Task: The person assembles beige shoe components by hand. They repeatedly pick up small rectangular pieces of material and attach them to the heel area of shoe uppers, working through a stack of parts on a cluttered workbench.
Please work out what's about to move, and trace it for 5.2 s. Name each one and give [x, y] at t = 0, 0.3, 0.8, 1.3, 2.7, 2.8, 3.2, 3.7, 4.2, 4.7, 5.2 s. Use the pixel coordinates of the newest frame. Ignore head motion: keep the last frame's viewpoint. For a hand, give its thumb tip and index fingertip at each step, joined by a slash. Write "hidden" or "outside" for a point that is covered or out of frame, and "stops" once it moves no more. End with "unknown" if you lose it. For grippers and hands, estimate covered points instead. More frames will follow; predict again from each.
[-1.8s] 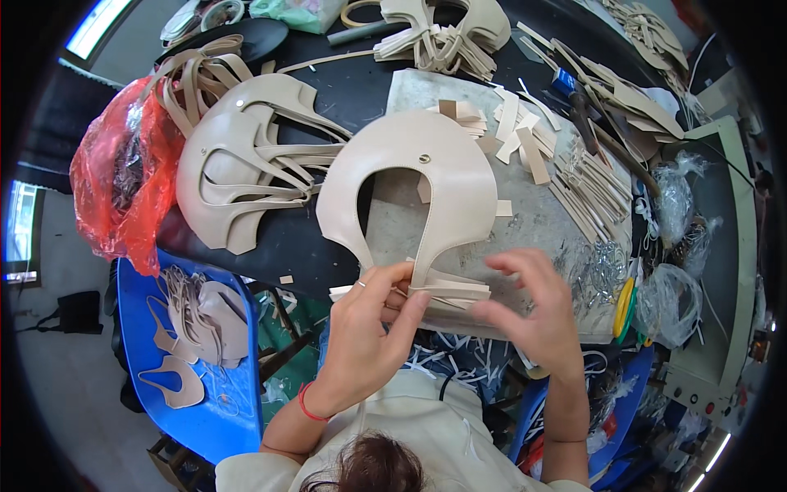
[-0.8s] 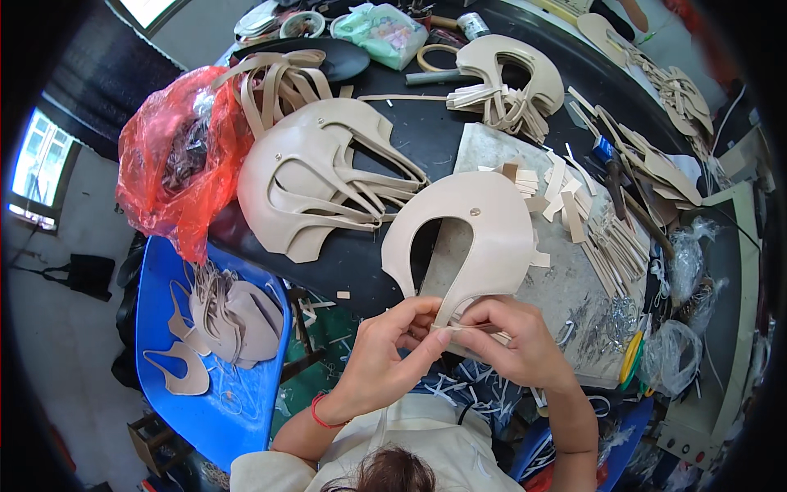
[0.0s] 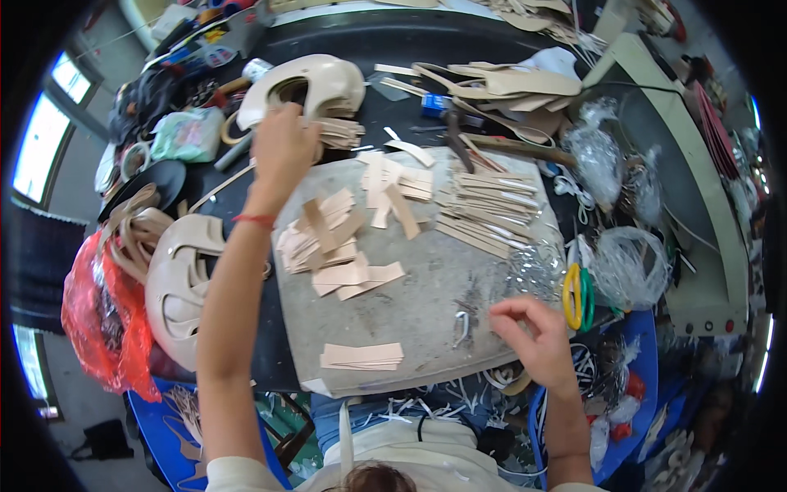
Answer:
beige shoe upper: [164, 280] [164, 280] [164, 280] [164, 280] [164, 280] [164, 280] [164, 280] [164, 280] [136, 353] [289, 360] [286, 376]
narrow beige strap: hidden [503, 182] [391, 328] [371, 373] [360, 348] [358, 349] [351, 353] [369, 321] [344, 332] [302, 373] [340, 387]
left hand: [317, 125]/[298, 114] [296, 257]/[288, 227] [405, 370]/[402, 345] [383, 371]/[381, 365] [357, 352]/[366, 342] [356, 353]/[365, 343] [343, 358]/[352, 348] [208, 339]/[207, 317] [203, 380]/[192, 360] [316, 392]/[307, 356] [326, 391]/[321, 371]
right hand: [496, 324]/[495, 314] [510, 199]/[509, 190] [424, 327]/[418, 314] [406, 376]/[394, 361] [408, 373]/[404, 358] [403, 372]/[400, 356] [406, 370]/[416, 362] [392, 339]/[383, 323] [363, 337]/[352, 330] [330, 374]/[320, 364] [340, 392]/[333, 384]

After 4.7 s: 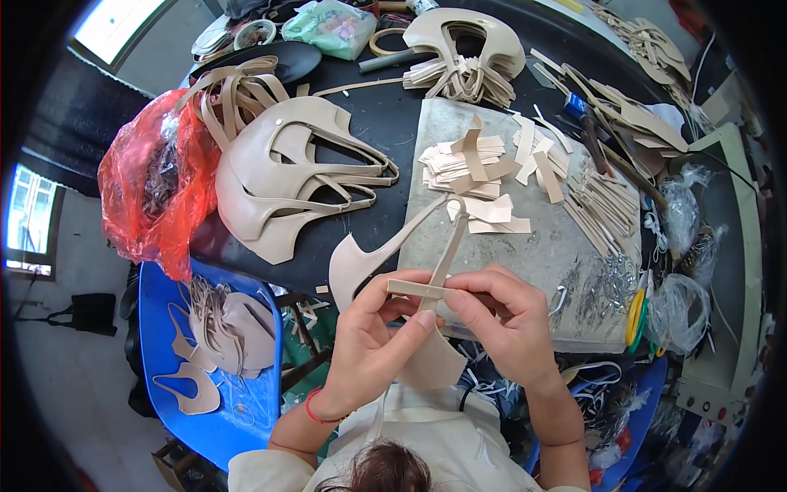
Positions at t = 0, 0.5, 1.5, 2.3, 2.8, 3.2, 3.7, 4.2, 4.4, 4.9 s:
beige shoe upper: [384, 277] [376, 292] [382, 298] [380, 296] [298, 321] [253, 161] [246, 178] stops
narrow beige strap: [419, 290] [448, 319] [476, 318] [478, 311] [409, 264] [353, 226] stops
narrow beige strap: hidden hidden hidden hidden hidden hidden [489, 288] [480, 316] [479, 323] [475, 324]
beige rectangular patch: [472, 297] [472, 297] [472, 297] [479, 303] [412, 264] [353, 229] stops
left hand: [432, 313]/[430, 273] [430, 318]/[429, 296] [448, 312]/[445, 305] [463, 298]/[457, 278] [345, 356]/[328, 330] [328, 210]/[331, 193] [488, 312]/[493, 298] [483, 321]/[486, 316] stops
right hand: [453, 299]/[445, 285] [445, 324]/[445, 312] [515, 306]/[515, 291] [519, 306]/[535, 287] [447, 342]/[451, 327] [580, 244]/[582, 234] [518, 304]/[525, 288] [507, 327]/[508, 305] [500, 329]/[507, 317] [502, 332]/[507, 311]

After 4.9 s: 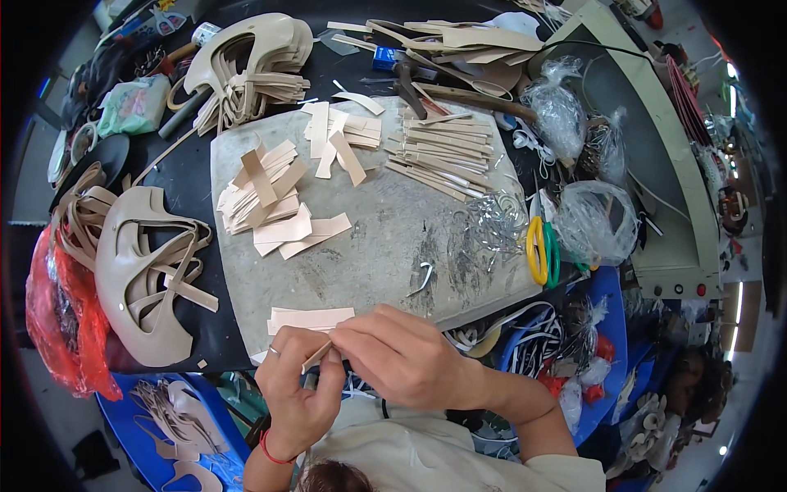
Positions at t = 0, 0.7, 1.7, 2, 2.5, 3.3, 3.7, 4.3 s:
beige shoe upper: [117, 280] [117, 280] [117, 280] [117, 280] [117, 280] [110, 273] [161, 264] [162, 263]
narrow beige strap: [197, 295] [197, 295] [197, 295] [197, 295] [197, 295] [199, 355] [202, 380] [216, 370]
narrow beige strap: [317, 355] [290, 327] [324, 326] [326, 328] [276, 301] [313, 286] [238, 342] [227, 375]
beige rectangular patch: [200, 298] [200, 298] [200, 298] [200, 298] [200, 298] hidden hidden [214, 368]
left hand: [329, 349]/[329, 343] [280, 331]/[286, 323] [321, 330]/[334, 318] [323, 332]/[336, 324] [282, 319]/[286, 307] [139, 384]/[125, 348] [230, 375]/[211, 342] [221, 383]/[220, 356]
right hand: [354, 349]/[337, 334] [482, 283]/[477, 269] [380, 343]/[364, 299] [380, 344]/[368, 301] [336, 320]/[309, 296] [324, 301]/[318, 295] [264, 345]/[250, 336] [241, 369]/[239, 363]

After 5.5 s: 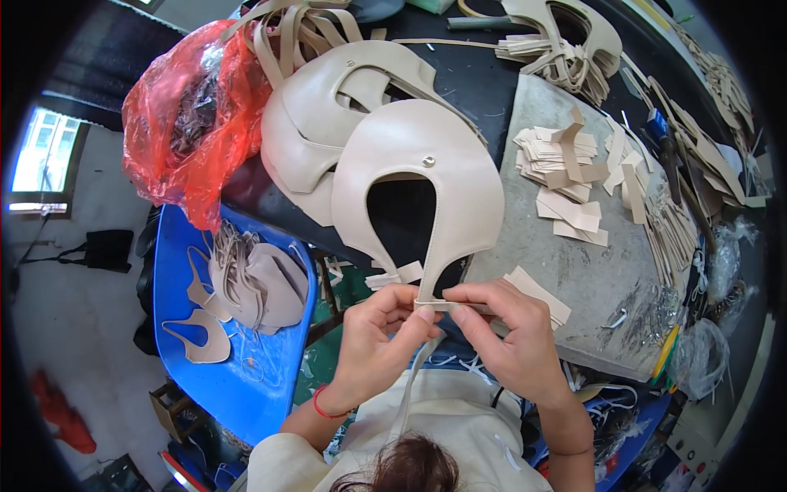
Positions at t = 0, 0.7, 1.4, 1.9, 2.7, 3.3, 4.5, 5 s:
beige shoe upper: [414, 141] [434, 144] [520, 170] [517, 164] [550, 179] [573, 8] [565, 0] [565, 0]
narrow beige strap: [391, 279] [404, 280] [437, 307] [427, 307] [415, 314] hidden hidden hidden
narrow beige strap: [449, 305] [488, 297] [536, 315] [533, 307] [508, 372] hidden hidden hidden
narrow beige strap: hidden hidden hidden hidden hidden hidden [556, 302] [535, 331]
beige rectangular patch: [393, 276] [406, 277] [435, 309] [425, 311] [417, 314] hidden hidden hidden
left hand: [428, 309]/[431, 301] [455, 307]/[459, 288] [526, 320]/[520, 302] [524, 307]/[517, 288] [479, 374]/[490, 341] [587, 57]/[567, 34] [563, 325]/[565, 317] [541, 337]/[547, 335]
right hand: [458, 312]/[456, 294] [533, 318]/[536, 292] [564, 309]/[570, 292] [560, 305]/[575, 286] [501, 393]/[499, 352] [642, 298]/[645, 287] [581, 334]/[592, 322] [576, 340]/[580, 328]

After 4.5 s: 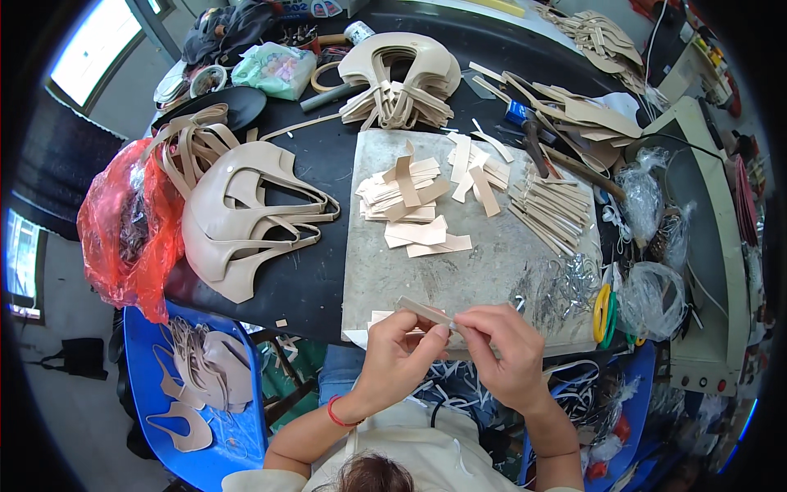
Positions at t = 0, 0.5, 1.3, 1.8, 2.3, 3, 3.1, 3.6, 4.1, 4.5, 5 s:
beige shoe upper: [205, 213] [205, 213] [205, 213] [205, 213] [205, 213] [205, 213] [205, 213] [205, 213] [205, 213] [162, 146] [328, 307]
narrow beige strap: [427, 312] [415, 343] [422, 319] [424, 323] [415, 315] [414, 317] [414, 317] [396, 302] [423, 279] [412, 277] [363, 318]
left hand: [443, 330]/[447, 323] [426, 346]/[431, 343] [418, 321]/[428, 314] [420, 326]/[428, 321] [408, 316]/[420, 309] [414, 322]/[424, 313] [415, 323]/[425, 314] [393, 304]/[408, 296] [244, 231]/[250, 205] [217, 205]/[206, 170] [372, 337]/[373, 311]
right hand: [463, 333]/[463, 318] [464, 339]/[463, 328] [563, 304]/[565, 291] [570, 291]/[573, 276] [520, 310]/[522, 298] [458, 342]/[457, 329] [455, 342]/[456, 328] [463, 330]/[478, 295] [446, 303]/[443, 289] [424, 300]/[417, 288] [398, 326]/[391, 313]

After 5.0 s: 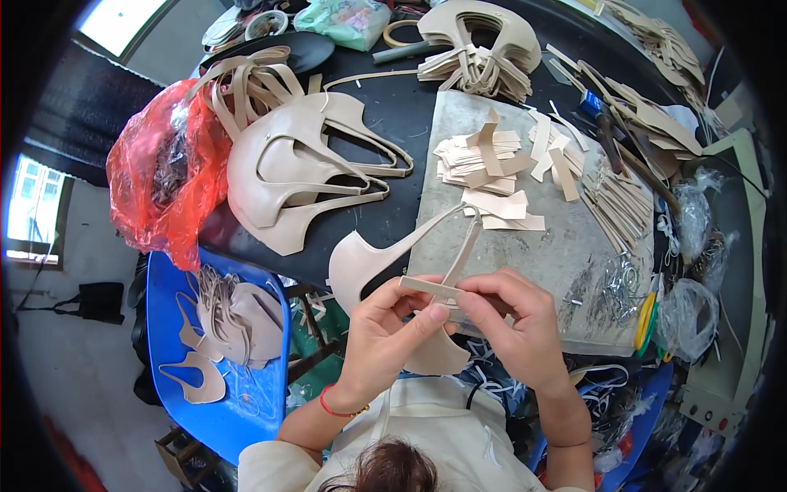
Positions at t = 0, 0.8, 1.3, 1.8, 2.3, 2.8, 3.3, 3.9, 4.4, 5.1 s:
beige shoe upper: [387, 271] [390, 289] [386, 292] [384, 309] [398, 302] [396, 301] [388, 311] [267, 165] [277, 164] [277, 164]
narrow beige strap: [430, 288] [458, 326] [468, 325] [463, 339] [480, 308] [481, 307] [475, 342] [379, 214] [384, 206] [384, 206]
narrow beige strap: hidden hidden hidden hidden hidden hidden hidden hidden [617, 209] [636, 171]
beige rectangular patch: [477, 298] [477, 298] [477, 298] [477, 298] [480, 303] [482, 303] [480, 342] [380, 218] [388, 209] [388, 209]
left hand: [439, 310]/[440, 280] [440, 329]/[448, 308] [439, 326]/[445, 309] [445, 343]/[438, 332] [463, 306]/[456, 285] [459, 313]/[454, 294] [451, 346]/[452, 317] [356, 198]/[355, 182] [443, 255]/[455, 232] [588, 141]/[581, 155]
right hand: [467, 301]/[462, 286] [457, 331]/[467, 313] [467, 331]/[474, 303] [487, 338]/[492, 311] [512, 300]/[516, 292] [514, 308]/[522, 277] [468, 354]/[470, 342] [613, 229]/[613, 220] [617, 210]/[621, 201] [613, 173]/[607, 160]

